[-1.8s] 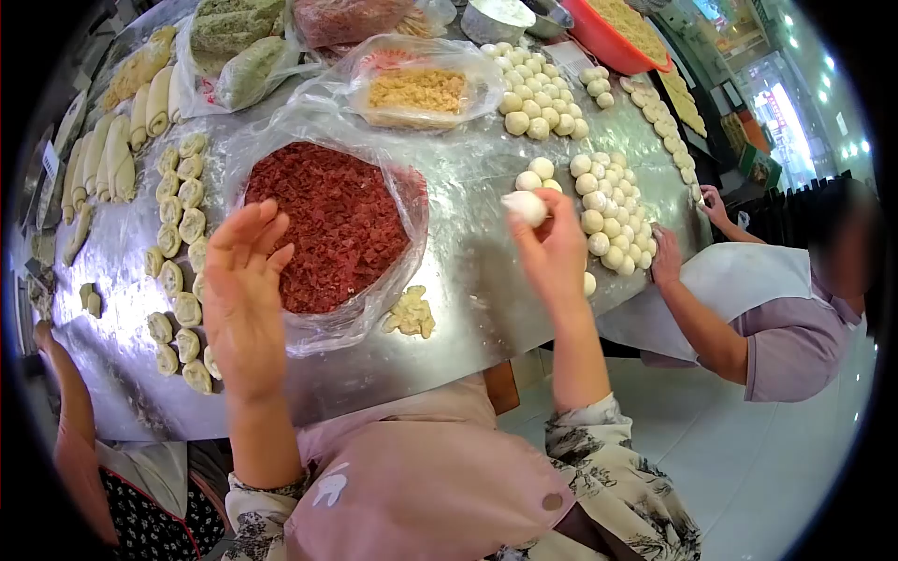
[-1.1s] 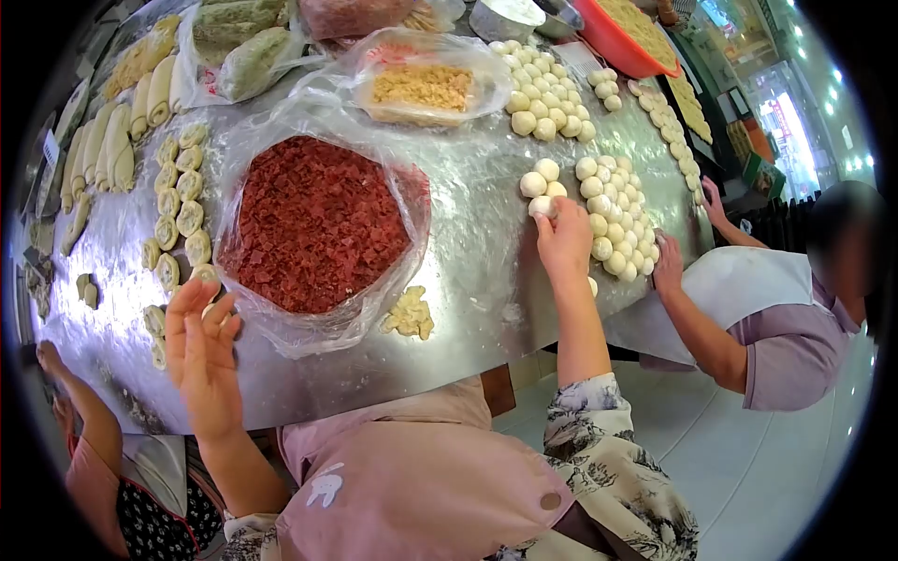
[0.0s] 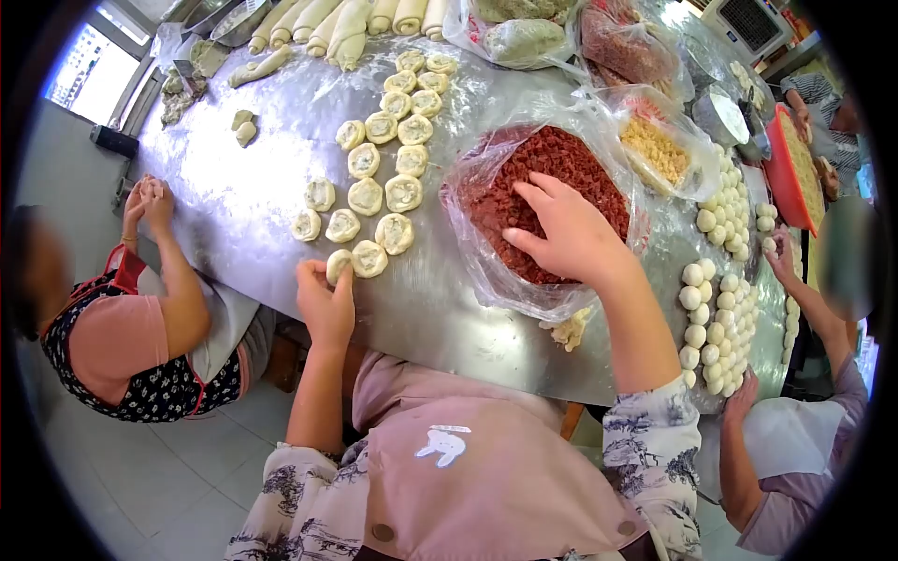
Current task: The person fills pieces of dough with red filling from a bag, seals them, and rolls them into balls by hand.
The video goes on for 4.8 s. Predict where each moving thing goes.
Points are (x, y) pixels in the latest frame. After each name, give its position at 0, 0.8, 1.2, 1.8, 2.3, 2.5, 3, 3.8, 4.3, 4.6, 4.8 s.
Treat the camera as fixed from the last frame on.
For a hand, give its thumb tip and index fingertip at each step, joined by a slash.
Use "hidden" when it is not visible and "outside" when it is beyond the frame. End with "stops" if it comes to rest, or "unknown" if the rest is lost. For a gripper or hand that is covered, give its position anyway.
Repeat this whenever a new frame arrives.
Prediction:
round piece of dough: (340, 265) (529, 213) (537, 218) (530, 198) (526, 194) (536, 205) (517, 205) (537, 207) (550, 207) (580, 214) (567, 208)
left hand: (344, 266)/(329, 267) (545, 188)/(559, 190) (540, 172)/(567, 173) (538, 161)/(558, 163) (547, 172)/(562, 173) (560, 184)/(573, 183) (532, 182)/(553, 182) (538, 173)/(566, 180) (576, 195)/(591, 190) (596, 189)/(623, 187) (586, 196)/(607, 199)
right hand: (515, 228)/(524, 185) (593, 207)/(593, 199) (576, 209)/(569, 179) (594, 179)/(588, 163) (640, 284)/(636, 284) (609, 293)/(592, 299) (616, 288)/(602, 292) (580, 246)/(610, 195) (546, 229)/(572, 181) (625, 190)/(607, 177) (609, 194)/(602, 180)

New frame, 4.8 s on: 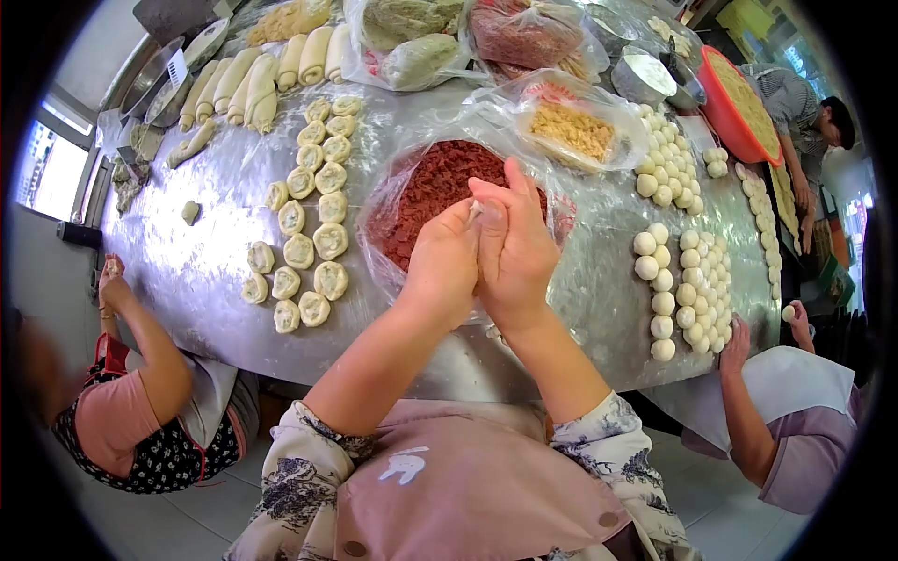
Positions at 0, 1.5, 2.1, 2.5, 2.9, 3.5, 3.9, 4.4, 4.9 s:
round piece of dough: (481, 219) (469, 258) (457, 251) (466, 251) (525, 266) (651, 286) stops
round piece of dough: hidden (255, 319) (255, 319) (255, 319) (255, 319) (255, 319) (255, 315) (255, 310) (280, 259)
left hand: (481, 206)/(508, 202) (424, 187)/(468, 225) (409, 210)/(477, 204) (414, 209)/(488, 211) (453, 220)/(508, 181) (419, 229)/(451, 213) (277, 276)/(281, 261) (256, 307)/(242, 310) (266, 251)/(287, 228)
right hand: (491, 201)/(485, 188) (545, 216)/(513, 150) (457, 260)/(457, 229) (476, 253)/(468, 233) (521, 275)/(533, 247) (642, 293)/(660, 280) (675, 280)/(691, 273) (429, 217)/(436, 177) (461, 252)/(460, 234)

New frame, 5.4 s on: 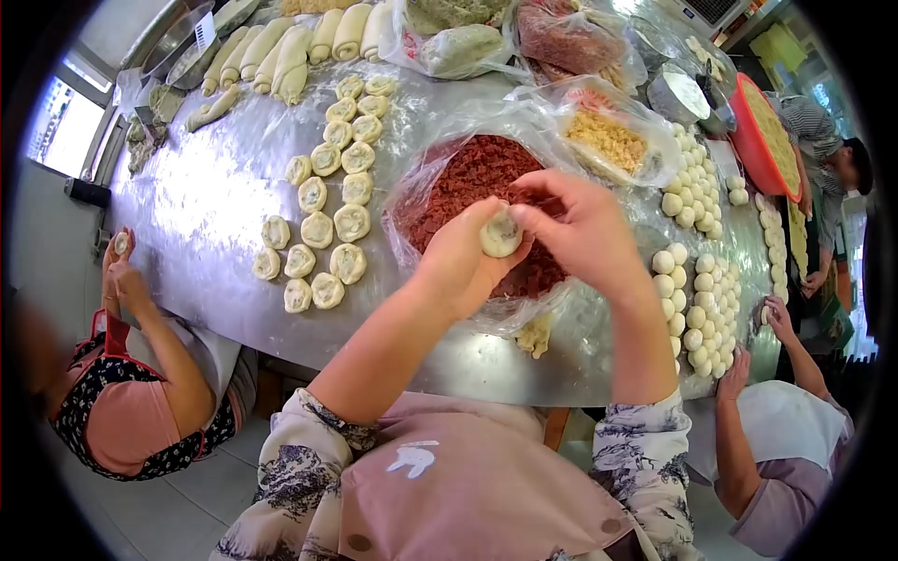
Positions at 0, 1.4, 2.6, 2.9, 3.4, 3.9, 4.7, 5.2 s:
round piece of dough: (500, 231) (499, 219) (545, 234) (534, 237) (516, 244) (496, 250) (495, 277) (509, 257)
left hand: (488, 198)/(515, 199) (485, 192)/(511, 193) (531, 237)/(544, 204) (527, 235)/(547, 203) (502, 212)/(551, 194) (472, 201)/(487, 211) (502, 250)/(535, 248) (469, 209)/(531, 209)
right hand: (522, 210)/(523, 191) (498, 239)/(519, 177) (608, 204)/(557, 168) (513, 213)/(501, 188) (560, 196)/(568, 151) (488, 260)/(536, 192) (522, 268)/(492, 271) (523, 254)/(511, 235)

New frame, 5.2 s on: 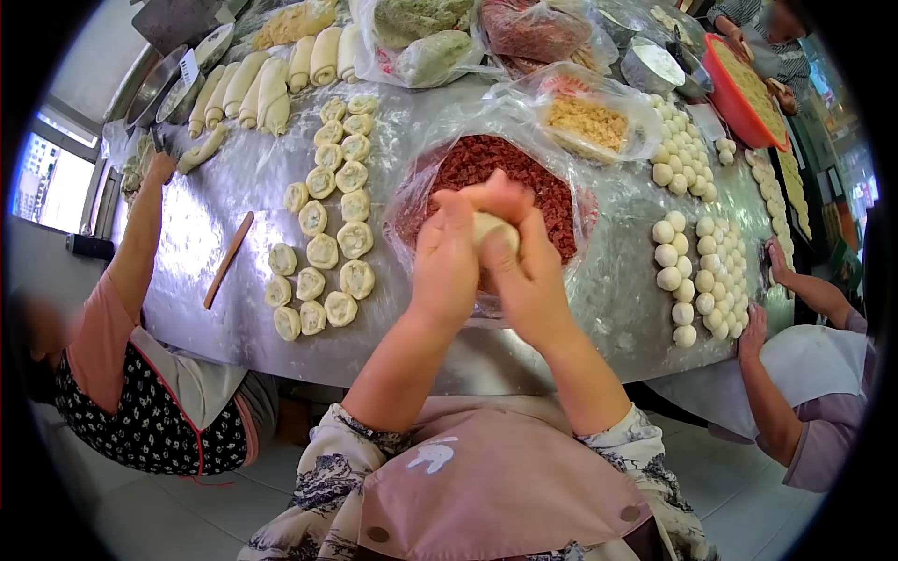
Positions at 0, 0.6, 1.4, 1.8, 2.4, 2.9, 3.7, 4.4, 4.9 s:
round piece of dough: (491, 234) (516, 220) (673, 307) (672, 300) stops
round piece of dough: (286, 323) (286, 323) (286, 323) (286, 323) (286, 323) (286, 323) (293, 329) (516, 240) (529, 248)
left hand: (443, 189)/(506, 187) (507, 243)/(489, 220) (472, 246)/(475, 242) (446, 246)/(453, 241) (334, 280)/(340, 268) (451, 262)/(456, 220) (296, 323)/(279, 319) (522, 228)/(528, 219) (516, 216)/(537, 207)
right hand: (502, 225)/(492, 216) (566, 191)/(491, 215) (663, 302)/(674, 298) (659, 304)/(681, 292) (683, 313)/(697, 301) (612, 260)/(622, 234) (502, 255)/(500, 222) (563, 227)/(563, 218) (552, 242)/(543, 215)

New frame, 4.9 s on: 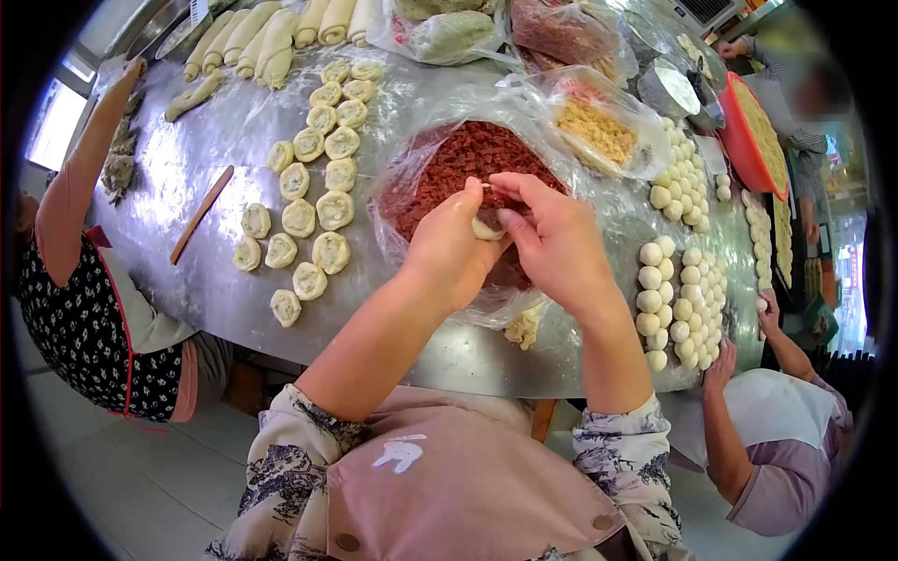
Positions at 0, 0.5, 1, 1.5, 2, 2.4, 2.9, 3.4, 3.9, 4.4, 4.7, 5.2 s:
round piece of dough: (487, 223) (459, 189) (497, 218) (509, 201) (507, 204) (493, 202) (474, 200) (480, 208) (609, 291) (646, 347) stops
left hand: (475, 181)/(501, 179) (468, 189)/(469, 177) (499, 197)/(525, 191) (498, 194)/(515, 173) (395, 136)/(458, 118) (509, 180)/(538, 175) (402, 135)/(476, 146) (396, 140)/(478, 126) (421, 167)/(488, 128) (439, 205)/(470, 187) (375, 219)/(409, 202) (261, 270)/(246, 258)
right hand: (509, 214)/(502, 182) (524, 206)/(524, 169) (471, 259)/(501, 183) (566, 160)/(525, 136) (531, 158)/(498, 158) (543, 164)/(555, 117) (475, 210)/(491, 174) (502, 189)/(477, 188) (608, 293)/(629, 273) (639, 347)/(667, 336) (657, 358)/(677, 348) (655, 350)/(668, 337)

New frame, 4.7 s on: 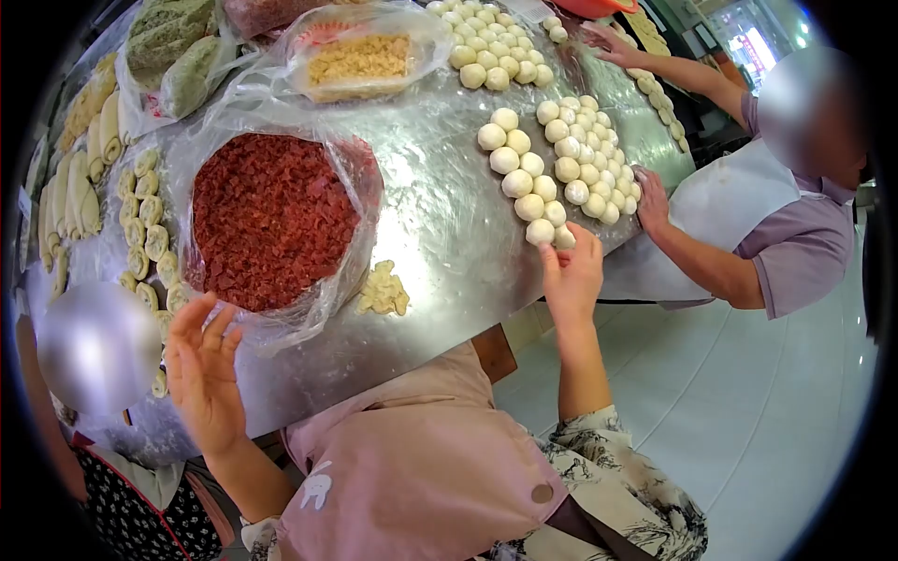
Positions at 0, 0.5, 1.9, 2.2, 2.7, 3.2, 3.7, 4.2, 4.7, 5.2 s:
round piece of dough: (209, 400) (209, 400) (226, 229) (224, 231) (210, 223) (200, 223) (210, 230) (205, 228) (186, 220) (207, 205)
left hand: (177, 346)/(193, 302) (176, 400)/(162, 397) (205, 208)/(227, 194) (202, 203)/(224, 182) (199, 206)/(213, 187) (188, 205)/(204, 182) (215, 209)/(226, 187) (208, 204)/(235, 179) (169, 215)/(203, 173) (197, 219)/(203, 173)
right hand: (549, 246)/(567, 225) (545, 236)/(553, 215) (236, 192)/(238, 181) (219, 226)/(208, 200) (223, 207)/(215, 179) (230, 205)/(221, 154) (201, 275)/(205, 196) (189, 217)/(187, 206) (175, 222)/(185, 166) (224, 149)/(214, 146)

